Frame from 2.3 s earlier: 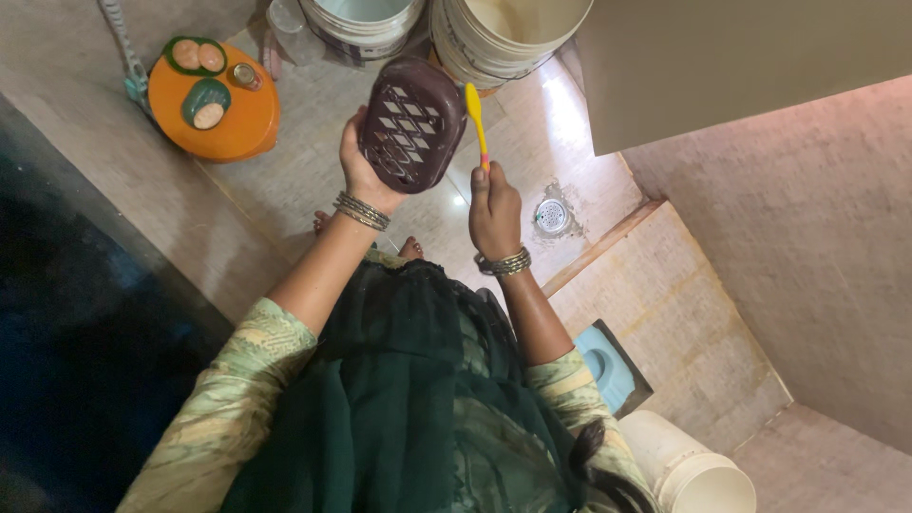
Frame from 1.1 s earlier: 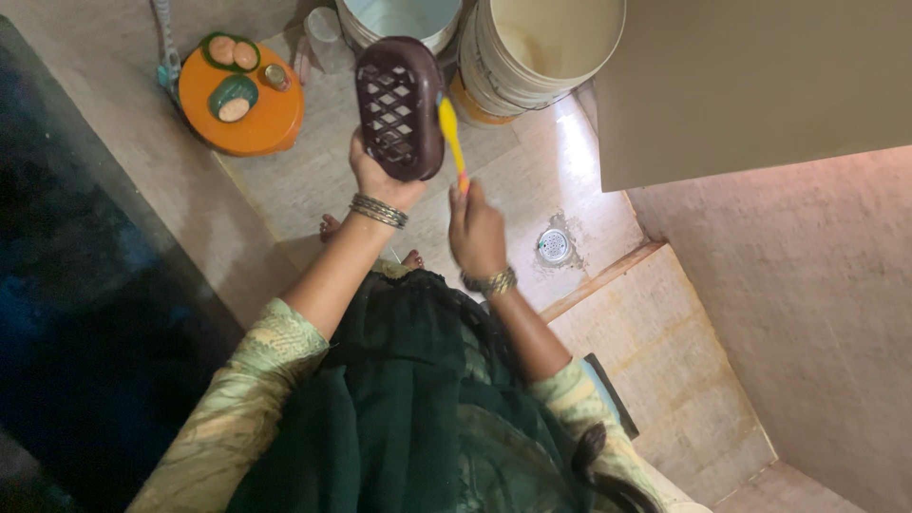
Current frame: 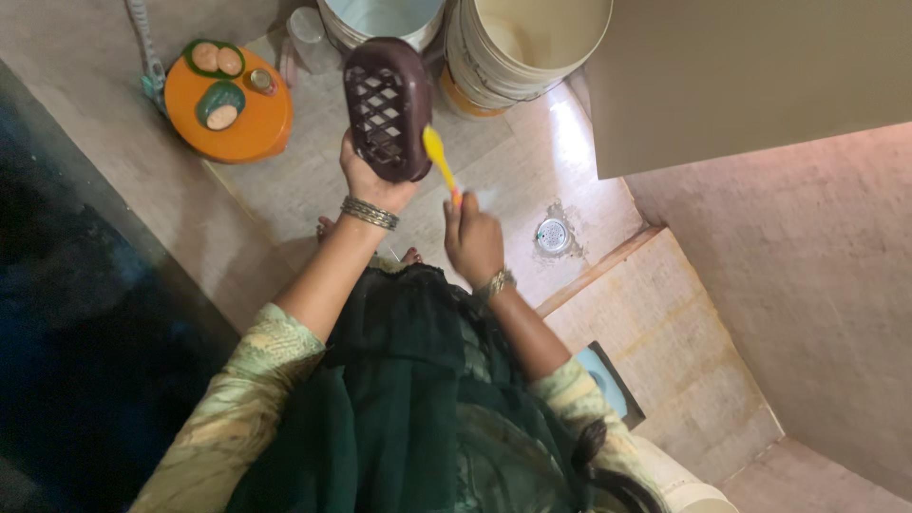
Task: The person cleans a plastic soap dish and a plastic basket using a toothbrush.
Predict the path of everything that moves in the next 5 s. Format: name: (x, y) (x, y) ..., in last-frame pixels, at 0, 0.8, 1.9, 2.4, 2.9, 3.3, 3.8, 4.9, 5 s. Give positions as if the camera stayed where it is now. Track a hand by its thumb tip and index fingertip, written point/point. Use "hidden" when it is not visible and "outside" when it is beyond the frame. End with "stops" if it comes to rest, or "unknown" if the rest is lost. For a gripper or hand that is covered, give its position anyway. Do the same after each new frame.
dark maroon plastic soap dish: (388, 110) (371, 119) (401, 127) (405, 107) (422, 131) (412, 126) (396, 145) (417, 167) (436, 148)
yellow and pink toothbrush: (447, 175) (432, 214) (464, 161) (446, 186) (438, 167) (414, 168) (443, 181) (498, 116) (511, 125)
left hand: (359, 124)/(384, 109) (340, 127)/(368, 110) (366, 131)/(395, 117) (356, 111)/(393, 94) (384, 108)/(415, 101) (374, 113)/(403, 103) (371, 131)/(394, 124) (333, 86)/(384, 140) (377, 94)/(382, 144)
right hand: (447, 203)/(460, 204) (430, 233)/(439, 235) (461, 187)/(469, 194) (455, 209)/(470, 209) (443, 194)/(458, 198) (426, 192)/(443, 188) (453, 202)/(472, 202) (482, 146)/(471, 161) (499, 136)/(480, 155)

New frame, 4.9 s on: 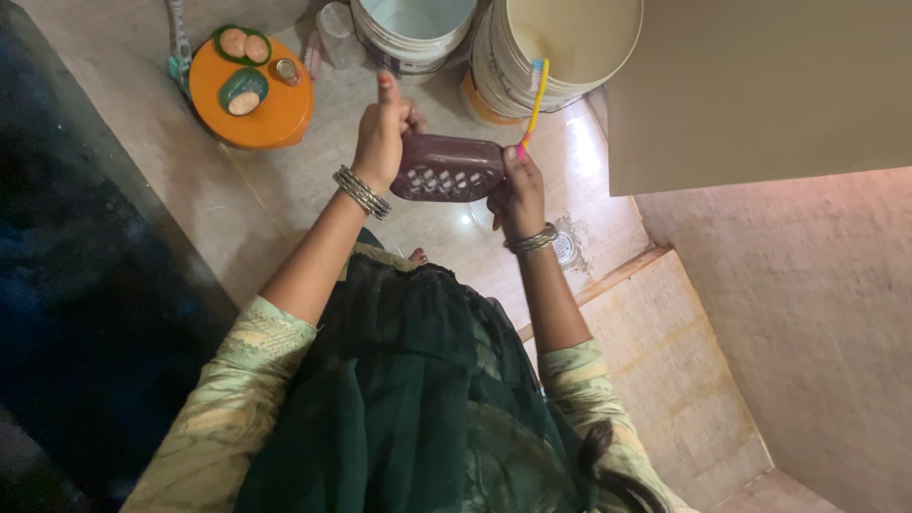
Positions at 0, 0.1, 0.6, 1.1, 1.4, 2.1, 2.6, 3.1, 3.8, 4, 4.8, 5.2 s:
dark maroon plastic soap dish: (447, 167) (467, 149) (441, 145) (445, 130) (442, 134) (445, 145) (437, 168) (447, 151) (453, 122) (459, 117) (451, 132) (459, 126)
yellow and pink toothbrush: (532, 124) (543, 134) (482, 161) (464, 175) (473, 168) (472, 175) (503, 179) (503, 168) (513, 161) (454, 184) (506, 157) (447, 171)
left hand: (376, 80)/(417, 138) (418, 91)/(415, 141) (448, 158)/(429, 148) (450, 149)/(436, 137) (447, 148)/(429, 142) (448, 160)/(426, 151) (427, 160)/(428, 133) (428, 119)/(428, 107) (386, 90)/(416, 85) (391, 90)/(421, 85) (388, 100)/(414, 96) (398, 97)/(424, 99)
right hand: (513, 152)/(500, 165) (530, 143)/(508, 161) (486, 179)/(493, 188) (471, 197)/(482, 203) (478, 191)/(489, 198) (482, 191)/(492, 197) (511, 193)/(514, 196) (511, 188)/(513, 197) (511, 184)/(519, 198) (475, 201)/(486, 204) (501, 179)/(509, 192) (456, 199)/(470, 199)

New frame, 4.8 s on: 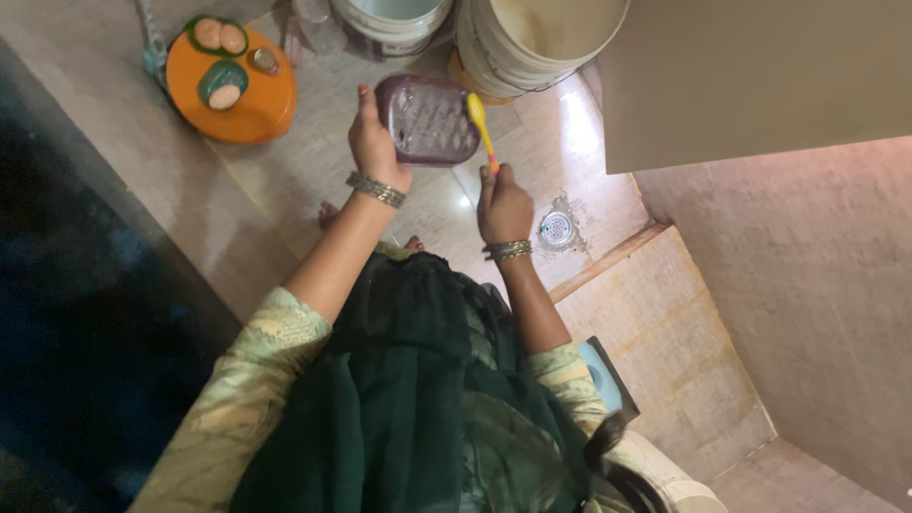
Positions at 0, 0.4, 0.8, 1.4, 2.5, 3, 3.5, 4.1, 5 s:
dark maroon plastic soap dish: (428, 121) (435, 115) (440, 134) (425, 131) (403, 126) (410, 135) (414, 120) (415, 133) (425, 170)
yellow and pink toothbrush: (487, 144) (426, 163) (441, 168) (425, 167) (454, 149) (454, 162) (438, 168) (460, 150) (492, 182)
left hand: (358, 92)/(387, 85) (368, 89)/(397, 88) (377, 99)/(405, 103) (363, 100)/(390, 100) (331, 102)/(359, 93) (377, 109)/(379, 140) (378, 114)/(399, 128) (388, 120)/(398, 141) (343, 87)/(382, 135)
right hand: (483, 168)/(493, 181) (437, 192)/(453, 191) (453, 184)/(466, 185) (433, 192)/(447, 186) (457, 175)/(470, 184) (453, 187)/(453, 208) (444, 191)/(461, 198) (461, 175)/(472, 188) (495, 198)/(504, 198)

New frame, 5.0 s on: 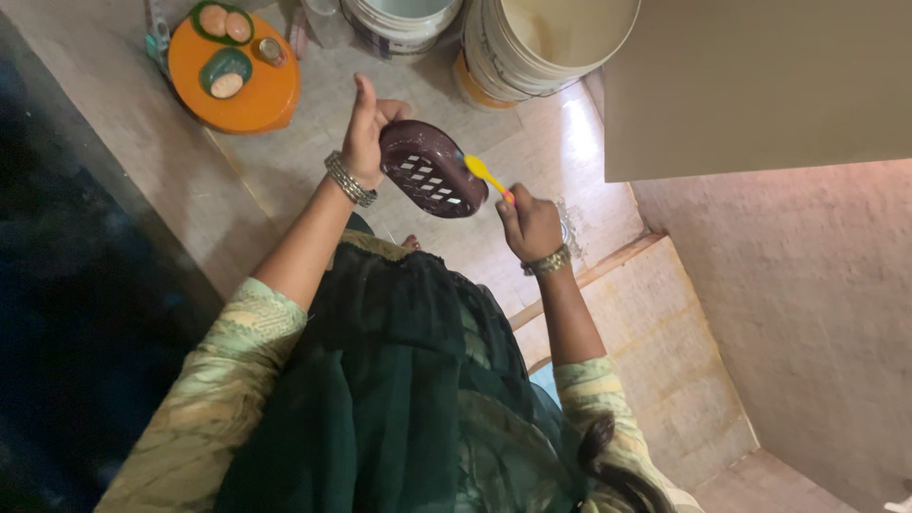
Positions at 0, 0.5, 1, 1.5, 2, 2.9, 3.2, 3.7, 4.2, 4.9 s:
dark maroon plastic soap dish: (432, 170) (420, 156) (438, 162) (425, 129) (408, 104) (389, 100) (344, 75) outside outside outside
yellow and pink toothbrush: (497, 185) (497, 196) (486, 179) (487, 182) (468, 172) (459, 176) (436, 154) (191, 69) outside outside
left hand: (356, 80)/(391, 132) (339, 75)/(380, 124) (376, 89)/(404, 130) (343, 100)/(399, 95) (339, 95)/(380, 82) (319, 95)/(360, 75) (259, 59)/(307, 35) (92, 106)/(65, 118) outside outside
right hand: (500, 201)/(508, 202) (497, 210)/(506, 212) (490, 194)/(496, 200) (477, 199)/(466, 213) (459, 193)/(454, 203) (467, 186)/(456, 214) (448, 158)/(436, 192) (217, 98)/(207, 100) outside outside

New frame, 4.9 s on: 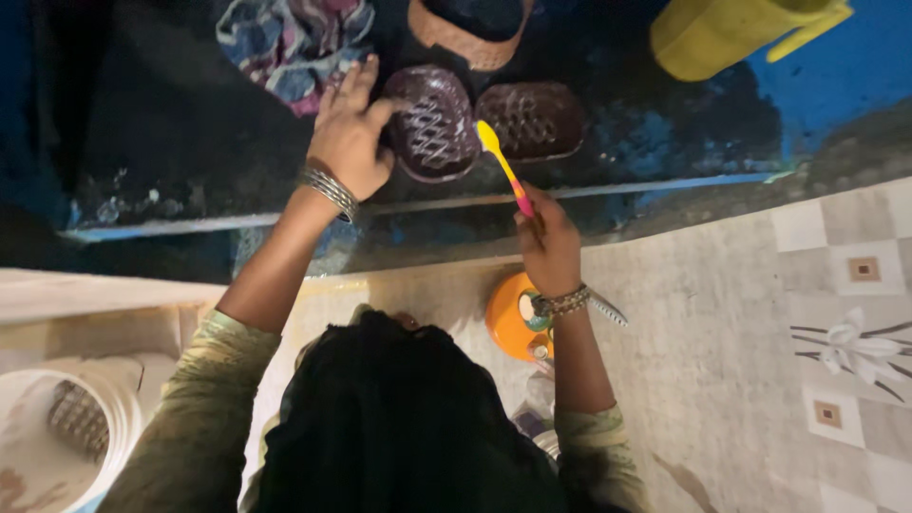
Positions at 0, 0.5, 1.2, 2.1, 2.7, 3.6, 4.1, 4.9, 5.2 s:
yellow and pink toothbrush: (512, 180) (568, 203) (757, 460) outside outside outside outside outside outside
light brown perforated plastic basket: (470, 26) (536, 19) (864, 389) outside outside outside outside outside outside
left hand: (391, 151)/(405, 109) (505, 39)/(510, 34) (783, 402)/(827, 406) outside outside outside outside outside outside
right hand: (522, 214)/(525, 187) (571, 248)/(577, 221) (696, 479)/(769, 484) outside outside outside outside outside outside

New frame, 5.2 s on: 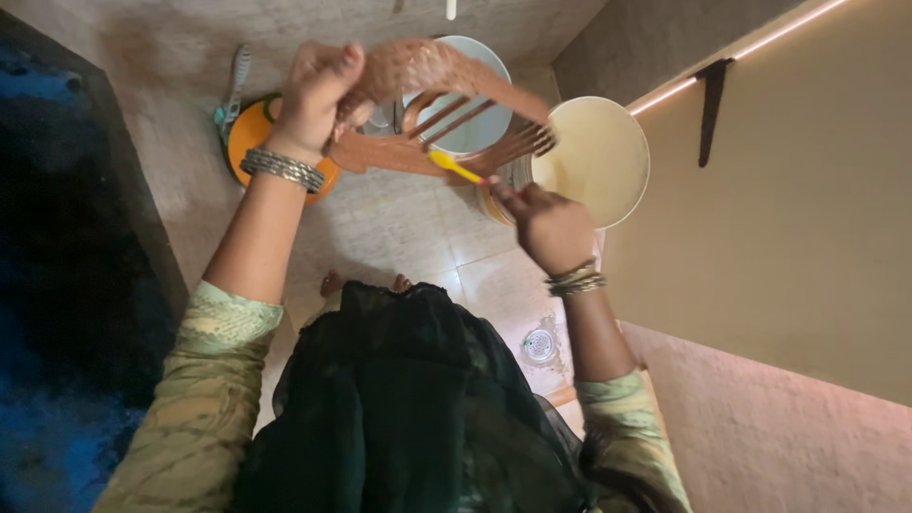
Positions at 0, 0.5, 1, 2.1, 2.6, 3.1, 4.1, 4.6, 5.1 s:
yellow and pink toothbrush: (469, 175) (439, 182) (462, 169) (423, 200) (425, 196) (472, 194) (437, 212) (450, 230) (489, 142)
light brown perforated plastic basket: (442, 111) (466, 70) (477, 79) (479, 102) (471, 115) (452, 126) (437, 136) (403, 128) (424, 183)
left hand: (338, 50)/(334, 107) (298, 78)/(338, 135) (357, 116)/(405, 134) (358, 63)/(384, 60) (372, 76)/(372, 125) (341, 80)/(358, 121) (370, 61)/(371, 105) (335, 38)/(339, 84) (392, 63)/(386, 92)
right hand: (524, 203)/(493, 180) (462, 238)/(451, 200) (476, 224)/(473, 181) (437, 247)/(438, 208) (448, 243)/(442, 205) (502, 222)/(489, 191) (467, 252)/(458, 220) (506, 253)/(486, 237) (497, 181)/(489, 145)

